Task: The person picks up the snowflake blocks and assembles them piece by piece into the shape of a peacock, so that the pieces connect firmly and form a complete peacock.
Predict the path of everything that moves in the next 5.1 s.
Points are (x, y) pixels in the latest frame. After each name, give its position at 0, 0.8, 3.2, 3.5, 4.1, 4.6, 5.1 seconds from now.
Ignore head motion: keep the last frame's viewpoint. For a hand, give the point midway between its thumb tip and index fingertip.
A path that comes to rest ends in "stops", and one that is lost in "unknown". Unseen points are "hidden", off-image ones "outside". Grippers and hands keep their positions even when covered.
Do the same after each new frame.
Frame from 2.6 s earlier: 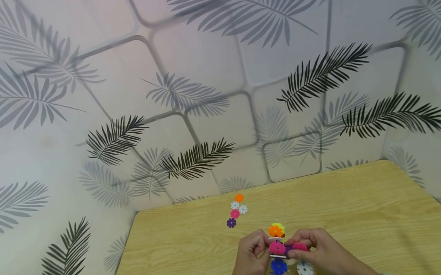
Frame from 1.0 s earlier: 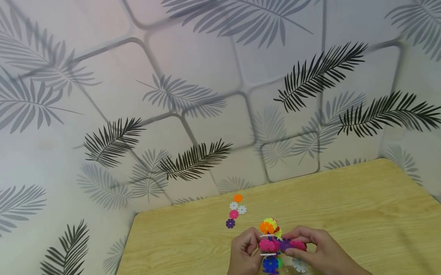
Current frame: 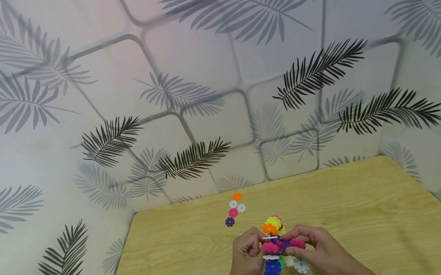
large multicolored snowflake block assembly: (273, 245) (274, 246) (304, 257) (299, 252) (287, 253) stops
short chain of snowflake blocks: (296, 247) (296, 249) (312, 251) (316, 247) (306, 253) hidden hidden
left hand: (256, 243) (260, 240) (279, 272) (276, 262) (271, 246) stops
right hand: (281, 235) (280, 235) (301, 230) (306, 225) (301, 234) (289, 237) (286, 240)

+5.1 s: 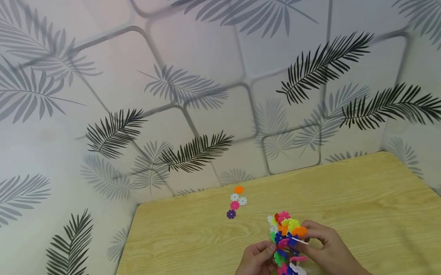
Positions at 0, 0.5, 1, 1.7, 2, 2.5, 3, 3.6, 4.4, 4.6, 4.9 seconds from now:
large multicolored snowflake block assembly: (286, 243) (286, 243) (287, 243) (286, 242) (284, 242) (278, 243) (275, 242) stops
left hand: (274, 236) (276, 237) (275, 235) (272, 235) (270, 235) (256, 223) (258, 213) (258, 212) (251, 208) (237, 202) (228, 203)
right hand: (287, 233) (286, 236) (285, 234) (286, 230) (284, 230) (279, 231) (275, 228) (293, 201) (291, 214) (293, 210) (281, 192)

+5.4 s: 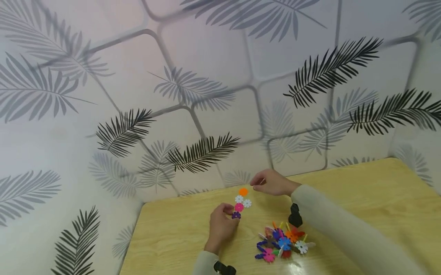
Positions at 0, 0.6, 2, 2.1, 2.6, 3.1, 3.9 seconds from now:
purple snowflake block: (236, 215) (235, 216) (254, 221) (255, 222) (258, 224) (259, 218) (271, 213)
white snowflake block: (247, 203) (246, 203) (259, 214) (260, 214) (262, 217) (259, 211) (269, 205)
left hand: (237, 208) (237, 209) (252, 209) (253, 210) (256, 211) (253, 209) (239, 201)
right hand: (251, 184) (246, 200) (261, 207) (261, 207) (264, 212) (261, 201) (269, 205)

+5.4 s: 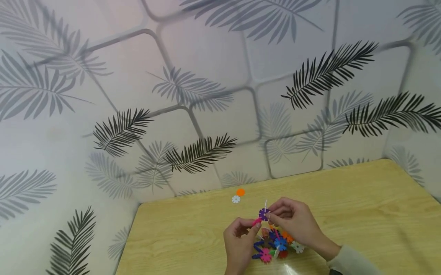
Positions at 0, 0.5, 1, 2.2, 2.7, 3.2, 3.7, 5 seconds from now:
purple snowflake block: (264, 215) (263, 217) (262, 217) (255, 221) (251, 220) (249, 216) (260, 218) (269, 233)
white snowflake block: (265, 205) (263, 209) (263, 208) (252, 213) (248, 211) (245, 208) (253, 211) (262, 225)
pink snowflake block: (258, 221) (256, 222) (256, 223) (249, 227) (247, 226) (247, 225) (259, 228) (267, 244)
orange snowflake block: (240, 192) (240, 192) (240, 192) (241, 193) (256, 198) (267, 204) (273, 220) (278, 235)
left hand: (256, 215) (257, 216) (260, 213) (249, 213) (247, 213) (246, 210) (255, 213) (264, 227)
right hand: (265, 207) (263, 211) (263, 210) (242, 189) (253, 195) (265, 198) (273, 213) (279, 231)

